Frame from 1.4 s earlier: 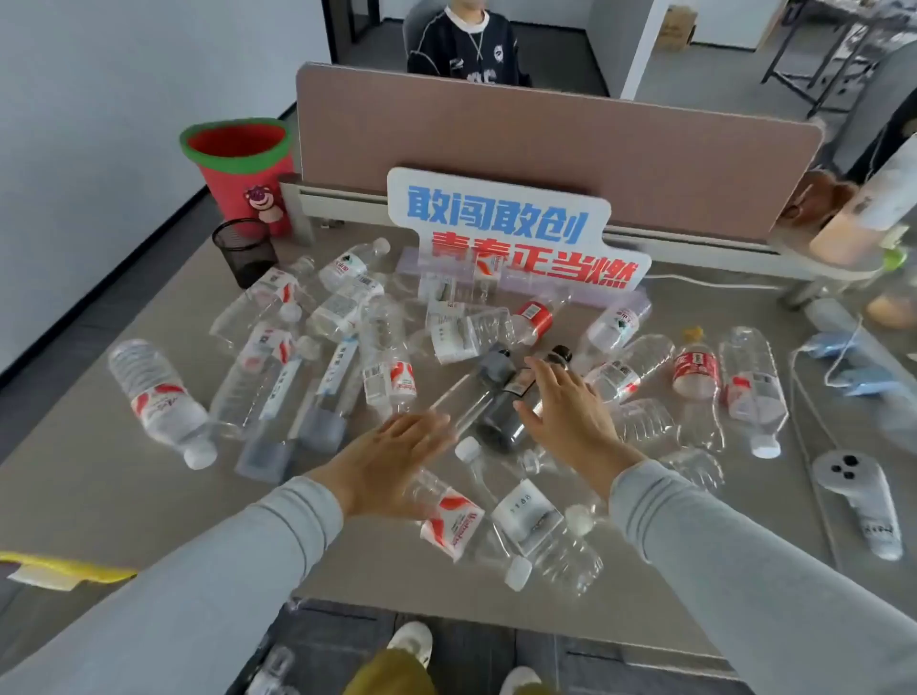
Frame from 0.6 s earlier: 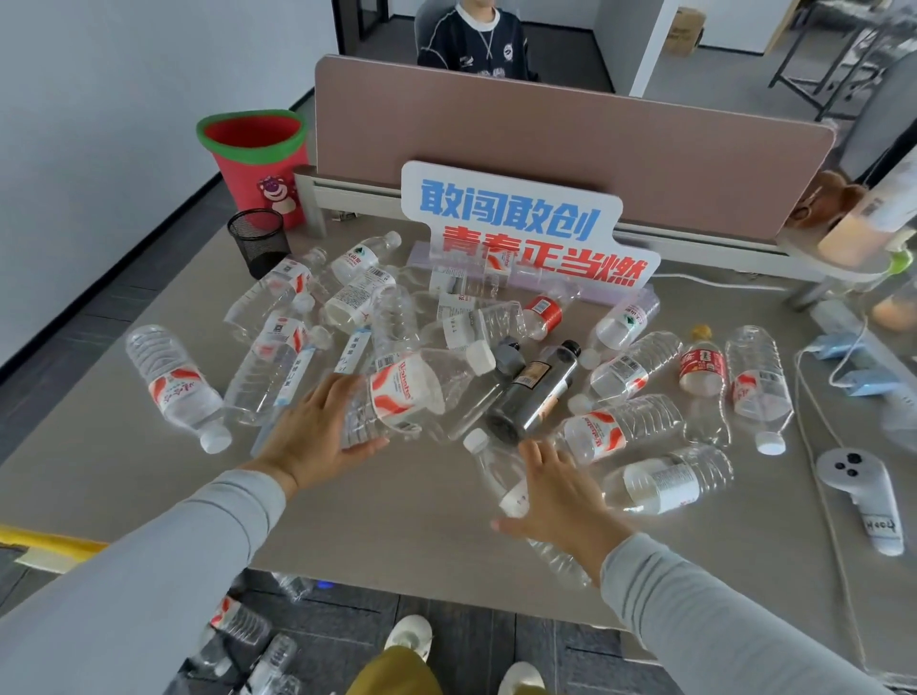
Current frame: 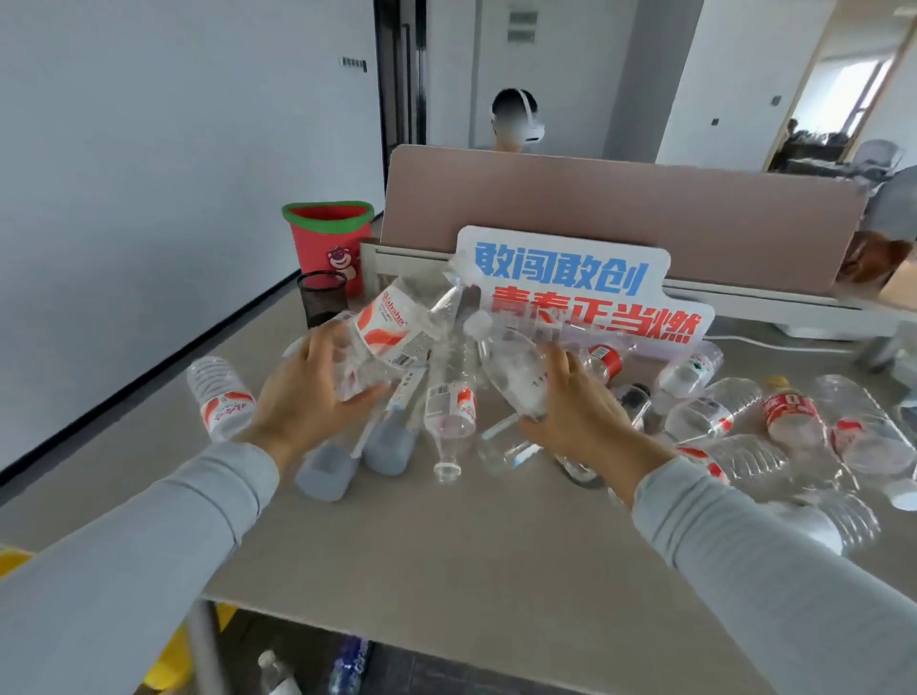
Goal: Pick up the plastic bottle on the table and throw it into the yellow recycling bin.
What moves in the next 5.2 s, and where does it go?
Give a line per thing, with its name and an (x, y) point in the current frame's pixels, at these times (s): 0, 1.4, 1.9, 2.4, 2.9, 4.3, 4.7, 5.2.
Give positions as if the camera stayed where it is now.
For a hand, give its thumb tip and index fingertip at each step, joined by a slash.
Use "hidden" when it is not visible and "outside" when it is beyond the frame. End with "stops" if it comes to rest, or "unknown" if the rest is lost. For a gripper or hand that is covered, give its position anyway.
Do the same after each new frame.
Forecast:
clear bottle with red-white label and white cap: (390, 327) outside (40, 464) (153, 602) stops
clear bottle with white label and white cap: (513, 365) outside (69, 583) (69, 583) hidden hidden hidden hidden
ribbed clear bottle with red-white label: (222, 401) (222, 401) (222, 401) (222, 401) (222, 401) (129, 357) outside outside
clear bottle with red-white label: (321, 400) (321, 400) (321, 400) (321, 400) (321, 400) (291, 380) (75, 368) (40, 472)
left hand: (393, 388)/(351, 335) outside outside outside (141, 428)/(167, 370) (147, 395)/(86, 344) outside outside
right hand: (516, 419)/(539, 339) outside (21, 422)/(22, 378) (40, 459)/(37, 412) (275, 372)/(275, 344) (311, 398)/(272, 364) (91, 402)/(88, 332) (31, 414)/(28, 371)

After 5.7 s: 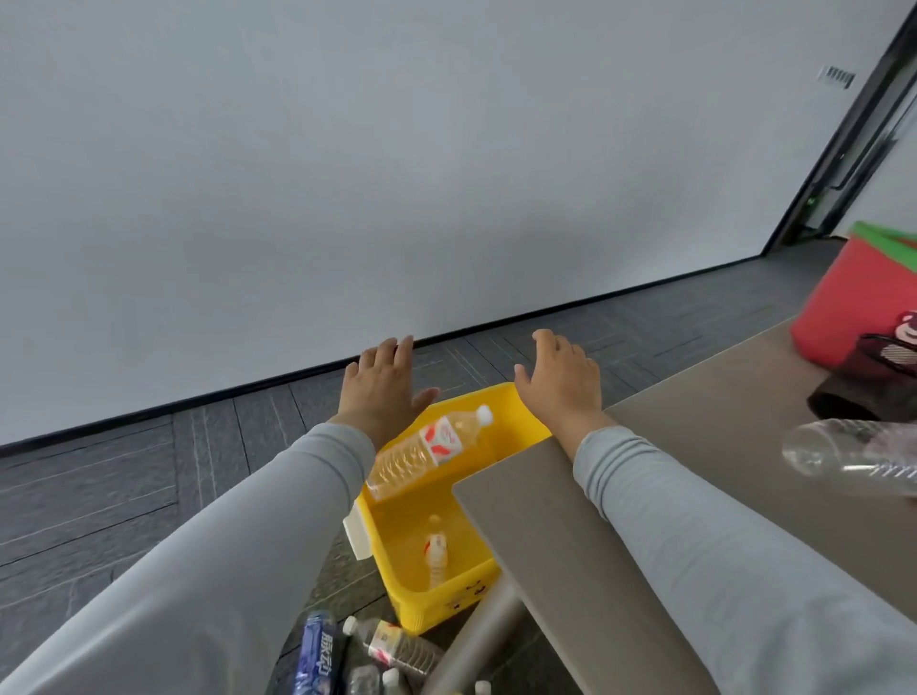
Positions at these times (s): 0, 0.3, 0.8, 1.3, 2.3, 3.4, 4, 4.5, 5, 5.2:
clear tube bottle with grey end and blue-white label: outside outside outside outside outside (399, 349) (458, 351) hidden hidden hidden
left hand: (437, 384)/(406, 328) (422, 368)/(407, 335) (659, 405)/(643, 358) outside outside (398, 378)/(369, 333) (452, 377)/(435, 326) (456, 362)/(439, 333) (679, 402)/(654, 361) (847, 472)/(812, 414)
right hand: (520, 362)/(538, 333) (526, 364)/(542, 338) (844, 388)/(864, 354) outside outside (521, 367)/(531, 312) (529, 353)/(542, 328) (543, 356)/(555, 336) (832, 418)/(845, 386) outside

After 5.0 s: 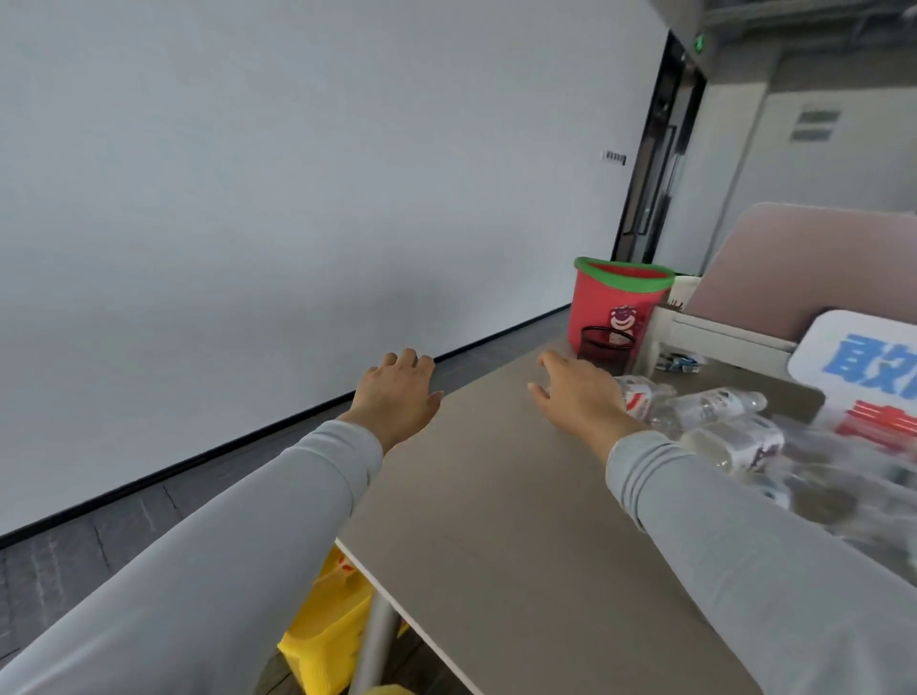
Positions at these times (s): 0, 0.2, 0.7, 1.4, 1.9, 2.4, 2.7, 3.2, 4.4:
clear tube bottle with grey end and blue-white label: (763, 571) (763, 571) (763, 571) (895, 482) (775, 415) (415, 351) (275, 357) (243, 393) hidden
clear bottle with white label and white cap: outside outside outside outside (914, 464) (526, 374) (385, 356) (318, 475) hidden
left hand: (440, 384)/(428, 362) (536, 404)/(522, 376) (799, 500)/(740, 432) (844, 503)/(822, 419) (731, 451)/(731, 372) (412, 387)/(407, 328) (281, 402)/(262, 338) (240, 428)/(218, 385) (442, 387)/(427, 367)
right hand: (532, 376)/(542, 356) (642, 397)/(652, 386) outside outside (915, 509)/outside (529, 401)/(551, 358) (388, 381)/(408, 342) (346, 393)/(360, 370) (521, 378)/(533, 363)

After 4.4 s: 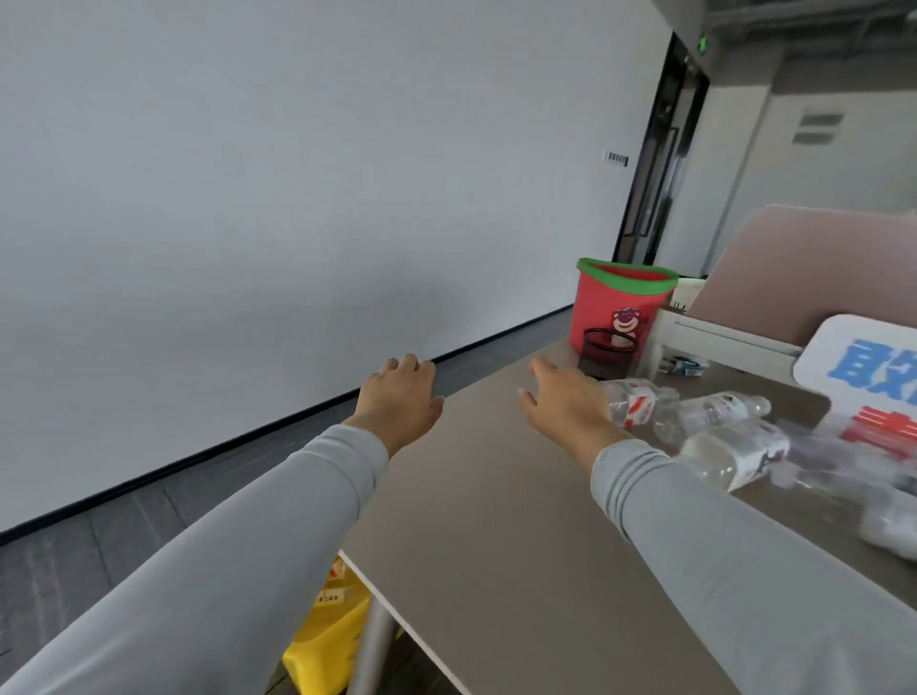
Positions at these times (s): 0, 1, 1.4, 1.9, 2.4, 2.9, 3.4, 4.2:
capless clear bottle with red-white label: (630, 403) (636, 399) (625, 408) (617, 365) (531, 336) (304, 335) (225, 377) hidden
squat bottle with white printed label and wide cap: (734, 453) (734, 453) (734, 453) (716, 466) (627, 397) (411, 351) hidden hidden
left hand: (443, 389)/(428, 369) (645, 407)/(642, 366) (619, 433)/(612, 384) (600, 403)/(587, 349) (522, 365)/(501, 320) (303, 360)/(272, 322) (224, 401)/(189, 361) (324, 394)/(308, 370)
right hand: (523, 381)/(536, 365) (769, 443)/(775, 417) (776, 457)/(763, 422) (743, 484)/(719, 424) (628, 432)/(648, 369) (410, 376)/(424, 318) (346, 398)/(358, 359) (403, 387)/(413, 360)

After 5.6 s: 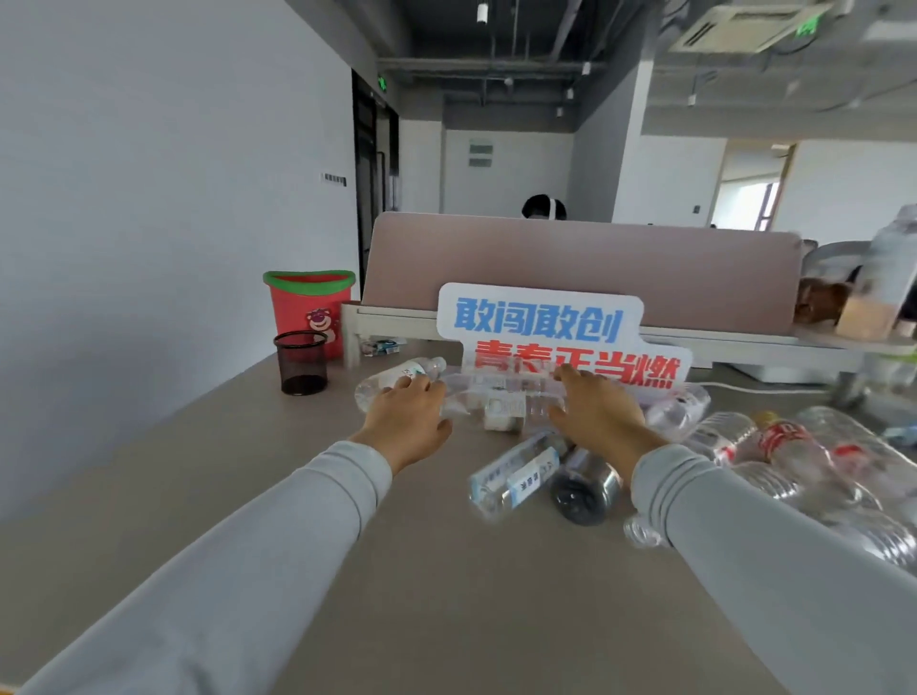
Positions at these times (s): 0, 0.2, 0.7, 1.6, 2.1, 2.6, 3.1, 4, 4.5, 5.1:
clear bottle with grey cap and blue-white label: (516, 473) (516, 473) (553, 455) (596, 422) (515, 396) (274, 388) outside outside hidden hidden
capless ribbed bottle with red-white label: (745, 487) (745, 487) (745, 487) (784, 541) (718, 436) (335, 373) (38, 409) hidden hidden hidden
left hand: (450, 413)/(439, 388) (514, 426)/(499, 400) (544, 482)/(533, 433) (584, 440)/(577, 385) (508, 415)/(498, 366) (271, 416)/(257, 372) outside outside outside outside
right hand: (549, 398)/(558, 370) (602, 406)/(613, 381) (670, 436)/(679, 405) (735, 538)/(700, 471) (632, 440)/(657, 371) (382, 394)/(403, 335) (86, 442)/(122, 377) outside outside (18, 447)/(40, 423)

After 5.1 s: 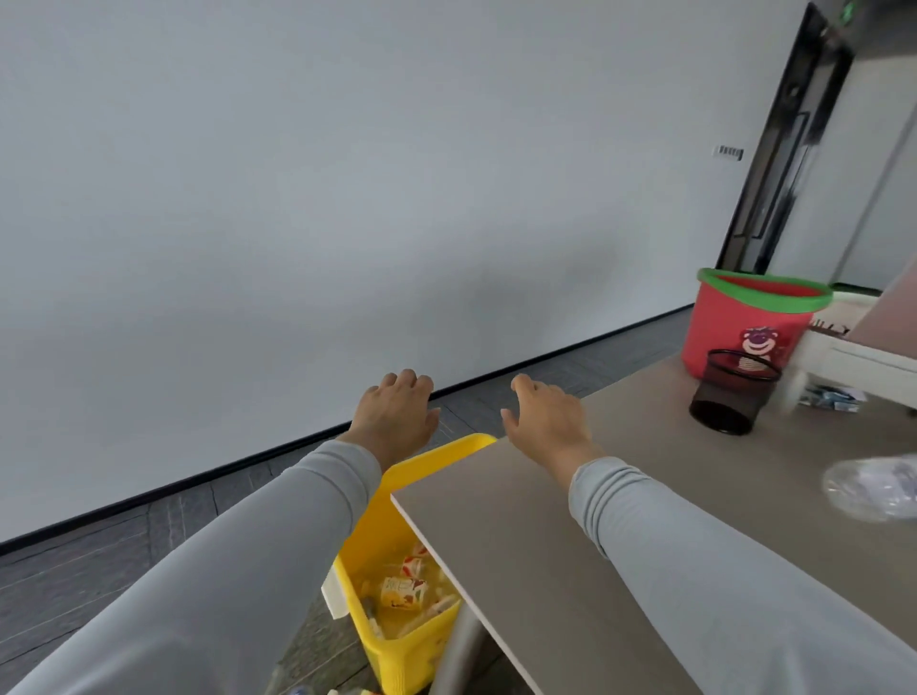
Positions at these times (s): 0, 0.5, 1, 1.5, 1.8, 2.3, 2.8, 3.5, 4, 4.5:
clear bottle with red-white barcode label: hidden hidden hidden hidden hidden hidden hidden outside (446, 367) (379, 378)
ribbed clear bottle with white label and wide cap: hidden hidden hidden hidden hidden hidden hidden outside (555, 427) (460, 418)
left hand: (438, 399)/(427, 381) (714, 460)/(691, 430) outside unknown
right hand: (504, 402)/(516, 383) (845, 507)/(858, 491) outside unknown

